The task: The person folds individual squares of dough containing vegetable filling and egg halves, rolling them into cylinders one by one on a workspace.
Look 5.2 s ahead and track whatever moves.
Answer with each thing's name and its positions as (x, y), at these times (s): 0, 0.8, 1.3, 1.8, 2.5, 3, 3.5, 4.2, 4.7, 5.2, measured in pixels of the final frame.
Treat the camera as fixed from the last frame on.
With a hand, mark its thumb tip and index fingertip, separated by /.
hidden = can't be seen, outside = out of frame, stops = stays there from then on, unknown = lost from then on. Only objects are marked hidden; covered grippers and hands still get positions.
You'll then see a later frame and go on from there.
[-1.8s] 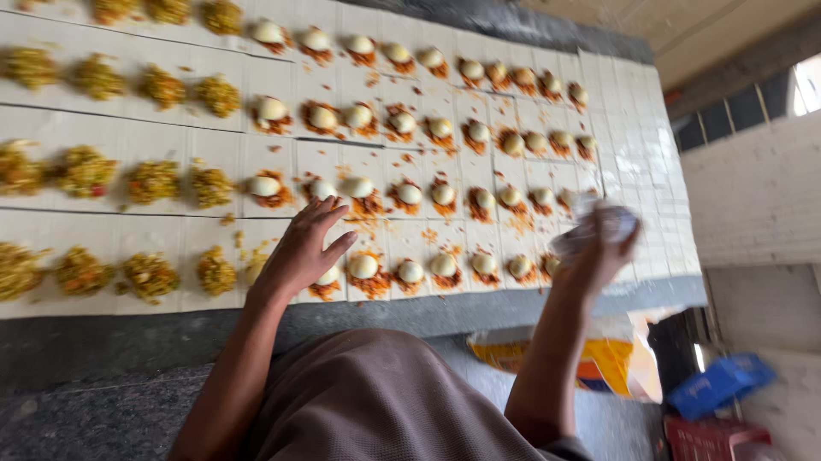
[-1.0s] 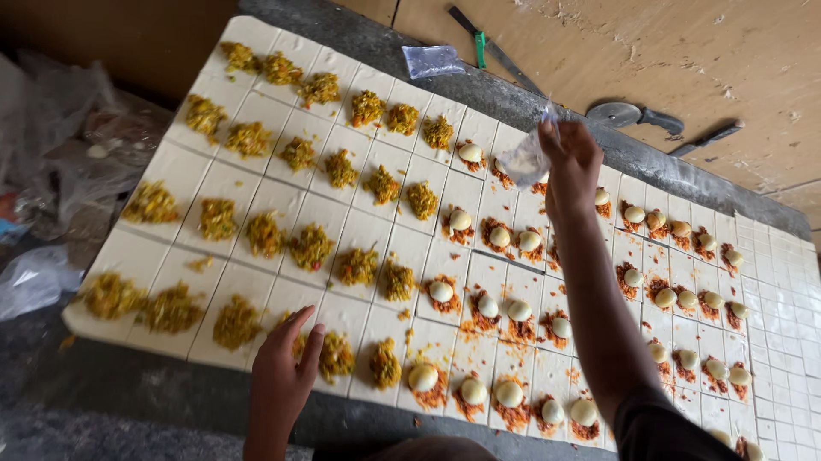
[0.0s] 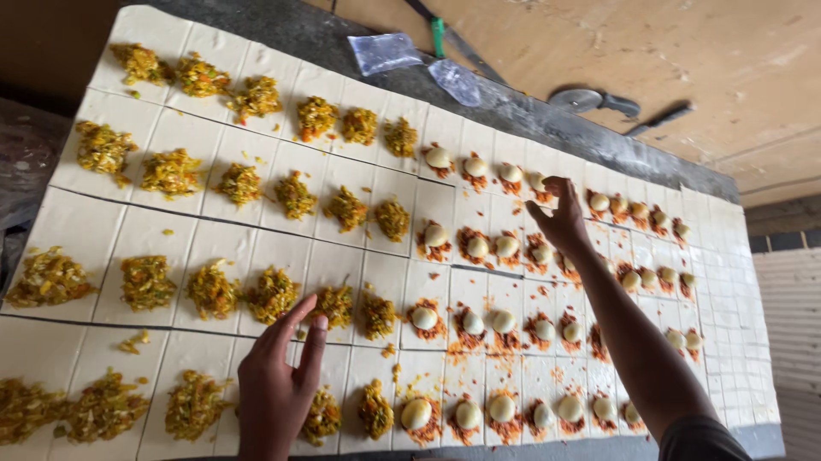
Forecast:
crumpled clear plastic bag: (455, 82) (444, 68) (463, 72) hidden hidden hidden hidden hidden hidden hidden
dough square with vegetable filling: (22, 408) (22, 408) (22, 408) (22, 408) (22, 408) (299, 374) (321, 397) (319, 434) (320, 449) (338, 440)
left hand: (321, 324)/(311, 303) (396, 330)/(384, 311) (441, 339)/(433, 318) (469, 408)/(447, 374) (277, 362)/(254, 337) (297, 327)/(279, 309) (326, 338)/(304, 315) (318, 419)/(318, 393) (311, 435)/(310, 385) (310, 423)/(312, 361)
right hand: (528, 202)/(547, 178) (455, 73)/(462, 74) (484, 111)/(500, 108) (480, 383)/(484, 360) (520, 386)/(522, 374) (459, 430)/(466, 400) (465, 420)/(468, 397) (454, 421)/(453, 407) (460, 416)/(458, 403) (443, 429)/(437, 413)

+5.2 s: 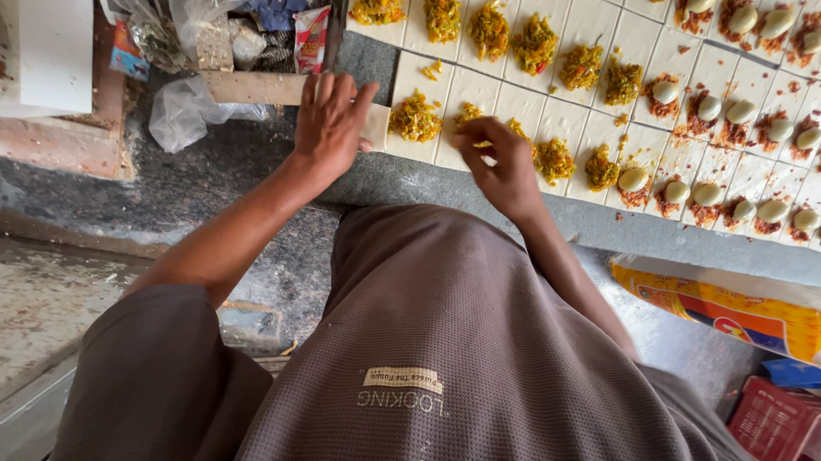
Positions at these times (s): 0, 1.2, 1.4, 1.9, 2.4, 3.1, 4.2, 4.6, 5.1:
dough square with vegetable filling: (367, 125) (371, 110) (368, 107) (373, 121) (351, 73) stops
dough square with vegetable filling: (414, 117) (414, 117) (414, 117) (414, 117) (414, 101) (397, 95) (381, 36) stops
dough square with vegetable filling: (467, 120) (467, 120) (467, 120) (467, 120) (467, 120) (467, 120) (456, 83) (477, 115) (462, 112)
left hand: (368, 145)/(366, 81) (360, 137)/(369, 101) (366, 142)/(369, 100) (404, 91)/(384, 70) (425, 56)/(415, 21) (401, 115)/(409, 77) (441, 48)/(430, 9) (428, 141)/(445, 111) (451, 140)/(454, 64)
right hand: (464, 143)/(462, 128) (399, 146)/(386, 134) (403, 144)/(386, 132) (405, 132)/(402, 109) (483, 106)/(483, 96) (494, 55)/(494, 48) (442, 119)/(432, 88) (488, 151)/(497, 131) (558, 118)/(567, 107)

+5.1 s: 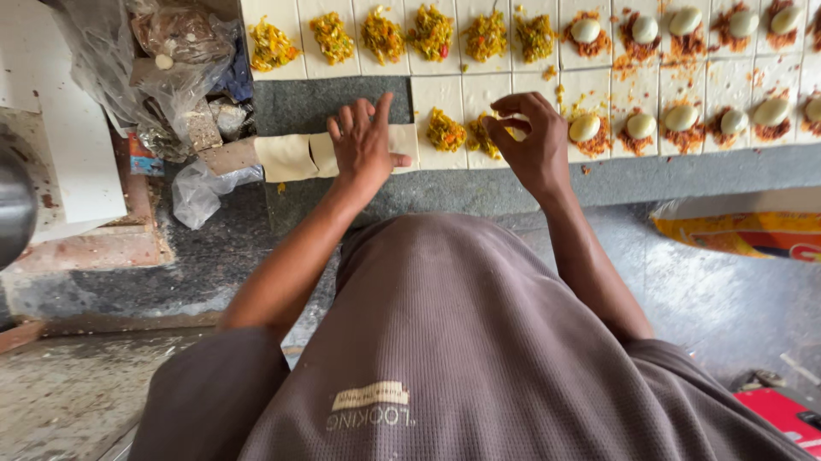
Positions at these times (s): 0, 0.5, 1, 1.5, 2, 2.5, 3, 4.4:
dough square with vegetable filling: (391, 146) (362, 84) stops
dough square with vegetable filling: (444, 129) (444, 129) (445, 58) (427, 79) (411, 73) (409, 88) (416, 120) (360, 124)
dough square with vegetable filling: (488, 133) (488, 133) (488, 133) (488, 133) (488, 133) (488, 133) (488, 133) (477, 21)
left hand: (409, 164)/(385, 95) (416, 78)/(396, 63) (421, 66)/(417, 41) (412, 130)/(435, 72) (416, 50)/(409, 39) (422, 61)/(419, 32) (429, 147)/(438, 113) (439, 23)/outside
right hand: (488, 120)/(495, 106) (443, 117)/(448, 87) (440, 101)/(459, 52) (447, 121)/(451, 108) (392, 117)/(389, 87) (395, 122)/(394, 100) (504, 119)/(504, 119) (450, 96)/(451, 64)

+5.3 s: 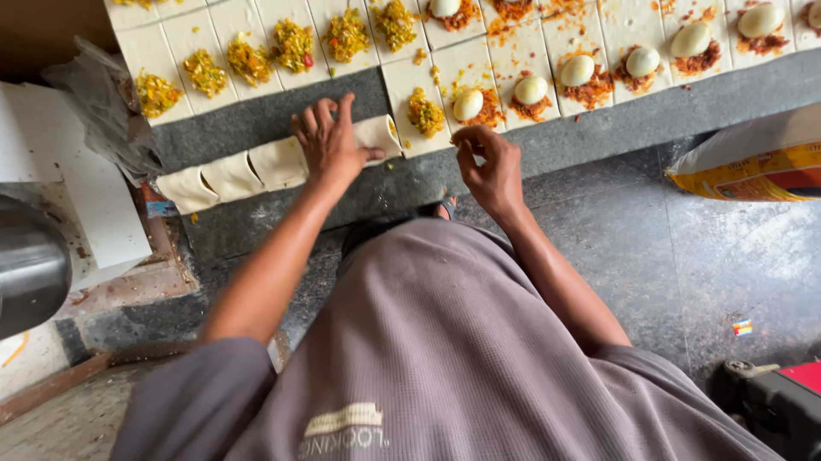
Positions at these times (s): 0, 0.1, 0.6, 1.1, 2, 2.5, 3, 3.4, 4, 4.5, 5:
dough square with vegetable filling: (371, 140) (382, 144) (391, 189) stops
dough square with vegetable filling: (425, 113) (425, 113) (430, 134) (434, 174) (451, 169) (454, 173) (451, 168) (448, 185) (453, 183) (453, 161) (365, 203)
dough square with egg half: (468, 104) (468, 104) (468, 104) (468, 104) (468, 104) (468, 104) (468, 104) (468, 104) (468, 104) (468, 104) (511, 135)
left hand: (385, 160)/(351, 103) (387, 157)/(362, 98) (417, 86)/(401, 85) (437, 200)/(441, 183) (445, 183)/(444, 149) (452, 203)/(453, 142) (446, 124)/(441, 123) (453, 148)/(450, 147) (467, 192)/(453, 160) (462, 181)/(452, 119) (484, 106)/(471, 100)
right hand: (464, 143)/(457, 134) (461, 145)/(457, 131) (431, 155)/(430, 126) (490, 182)/(490, 172) (467, 167)/(472, 146) (467, 173)/(472, 151) (460, 202)/(449, 181) (459, 205)/(445, 187) (509, 204)/(512, 193) (512, 183)/(515, 171) (500, 159)/(494, 147)

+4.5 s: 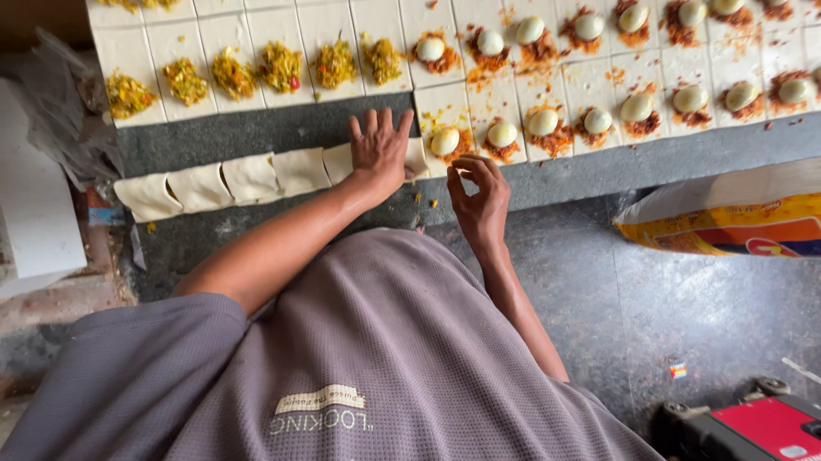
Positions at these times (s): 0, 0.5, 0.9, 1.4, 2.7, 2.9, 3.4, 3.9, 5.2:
dough square with vegetable filling: (402, 158) (174, 123) stops
dough square with egg half: (445, 141) (456, 132) (441, 132) (389, 167) (227, 119) stops
dough square with egg half: (502, 133) (502, 133) (502, 133) (502, 133) (395, 154) (399, 156) (369, 162) (302, 145) (276, 110)
dough square with egg half: (543, 122) (543, 122) (543, 122) (543, 122) (543, 122) (543, 122) (543, 122) (336, 126) (341, 131)
dough square with egg half: (597, 120) (597, 120) (597, 120) (597, 120) (597, 120) (597, 120) (597, 120) (597, 120) (406, 140)
left hand: (407, 175)/(404, 112) (436, 113)/(424, 106) (451, 106)/(428, 95) (394, 199)/(382, 159) (380, 118)/(372, 115) (402, 118)/(387, 96) (385, 176)/(368, 120) (324, 138)/(304, 110) (367, 159)/(357, 91)
right hand: (451, 170)/(455, 159) (444, 152)/(439, 141) (461, 163)/(445, 144) (458, 159)/(454, 151) (406, 180)/(384, 162) (410, 180)/(393, 165) (457, 150)/(456, 143) (345, 149)/(328, 134) (395, 142)/(383, 130)

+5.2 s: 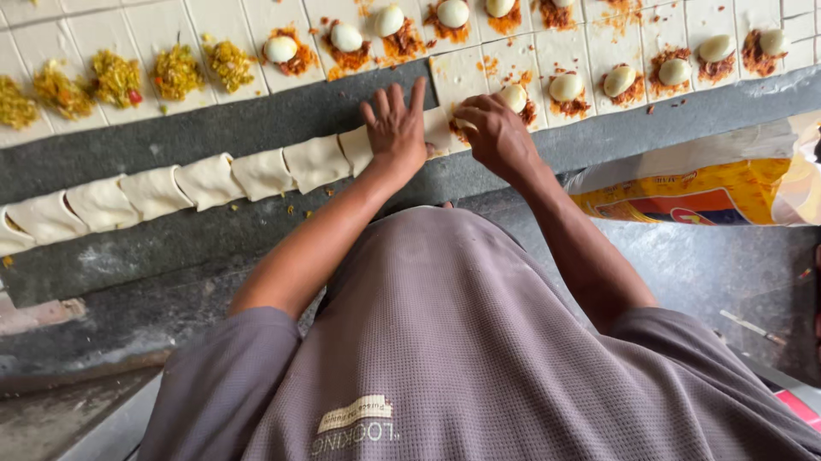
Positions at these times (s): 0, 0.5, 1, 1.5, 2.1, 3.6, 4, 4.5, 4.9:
dough square with egg half: (423, 132) (427, 75) stops
dough square with egg half: (466, 118) (447, 87) (437, 75) (448, 82) (335, 159) stops
dough square with egg half: (512, 99) (512, 99) (512, 99) (504, 51) (469, 56) (478, 138) (427, 135) (434, 131) (435, 131)
left hand: (428, 144)/(417, 73) (421, 43)/(407, 45) (421, 94)/(428, 59) (455, 107)/(445, 21) (437, 22)/(425, 23) (478, 145)/(474, 128) (431, 148)/(426, 116) (433, 150)/(430, 114) (439, 148)/(414, 103)
right hand: (466, 128)/(454, 117) (483, 98)/(475, 80) (511, 76)/(508, 65) (499, 64)/(498, 52) (477, 89)/(461, 67) (550, 104)/(553, 99) (490, 125)/(487, 111) (445, 145)/(451, 114) (485, 119)/(490, 102)

